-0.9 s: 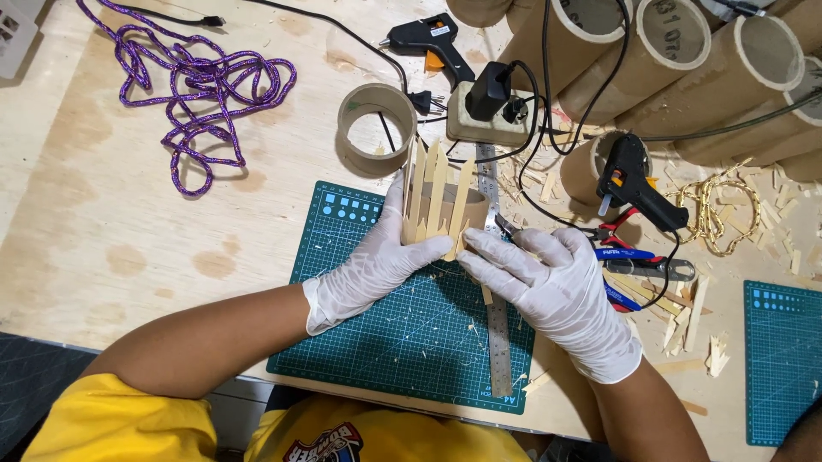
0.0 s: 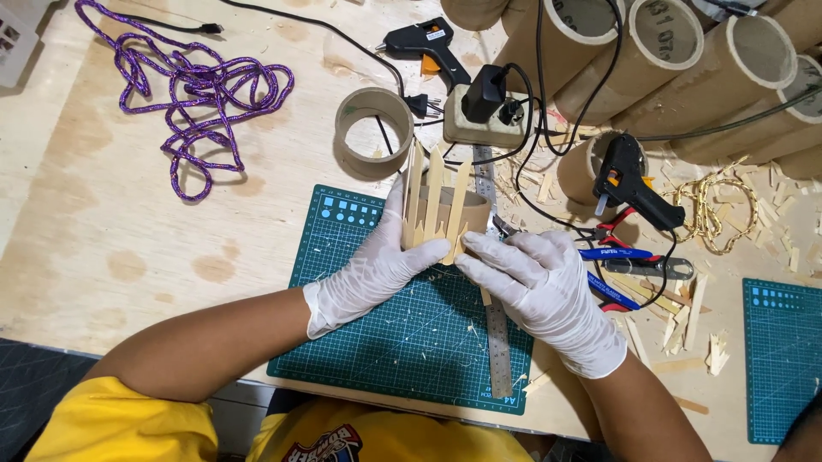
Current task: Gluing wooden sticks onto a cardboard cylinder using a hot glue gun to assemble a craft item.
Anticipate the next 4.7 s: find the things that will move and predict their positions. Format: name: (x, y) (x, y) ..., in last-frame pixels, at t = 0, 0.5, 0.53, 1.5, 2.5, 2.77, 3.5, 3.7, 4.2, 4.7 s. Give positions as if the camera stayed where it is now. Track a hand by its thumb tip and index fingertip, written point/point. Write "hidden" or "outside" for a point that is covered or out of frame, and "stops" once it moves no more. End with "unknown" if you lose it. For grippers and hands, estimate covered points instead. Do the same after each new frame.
cardboard cylinder with wooden sticks: (444, 219) (449, 218) (450, 218) (449, 224) (442, 210) (447, 219) (461, 237) (459, 237) (458, 242) (458, 243)
blue-handled cutting pliers: (611, 272) (611, 272) (611, 272) (611, 272) (611, 272) (611, 272) (611, 271) (628, 284) (593, 303) (531, 287)
left hand: (462, 243)/(425, 158) (458, 247)/(424, 169) (458, 246)/(423, 171) (469, 274)/(432, 175) (455, 255)/(416, 165) (448, 257)/(427, 174) (462, 284)/(447, 186) (461, 283)/(445, 183) (461, 289)/(447, 182) (464, 293)/(448, 182)
right hand: (476, 273)/(461, 260) (496, 256)/(481, 246) (495, 256)/(479, 245) (484, 258)/(462, 245) (558, 261)/(549, 249) (611, 294)/(600, 272) (602, 294)/(608, 278) (628, 297)/(624, 296) (567, 311)/(575, 294) (521, 309)/(530, 273)

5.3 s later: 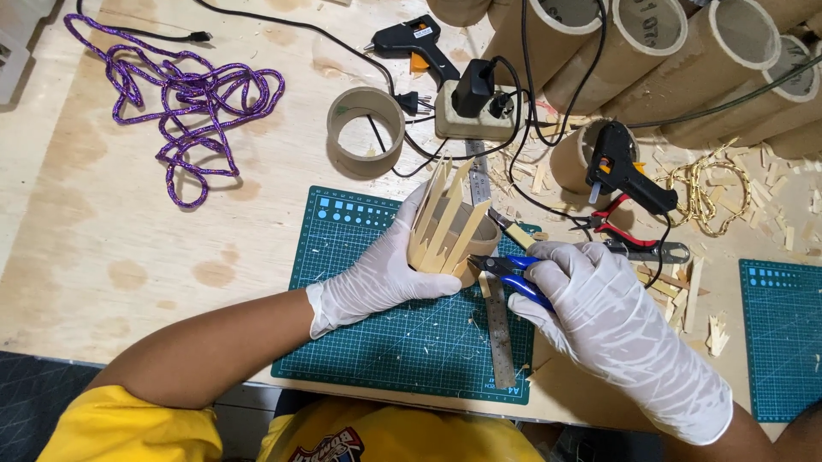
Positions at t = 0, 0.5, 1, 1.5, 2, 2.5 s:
blue-handled cutting pliers: (515, 272) (507, 273) (498, 268) (498, 264) (502, 267) (482, 278)
right hand: (511, 305)/(531, 269) (511, 306)/(529, 253) (508, 295)/(542, 262) (513, 284)/(533, 257) (516, 289)/(516, 236) (505, 294)/(518, 251)

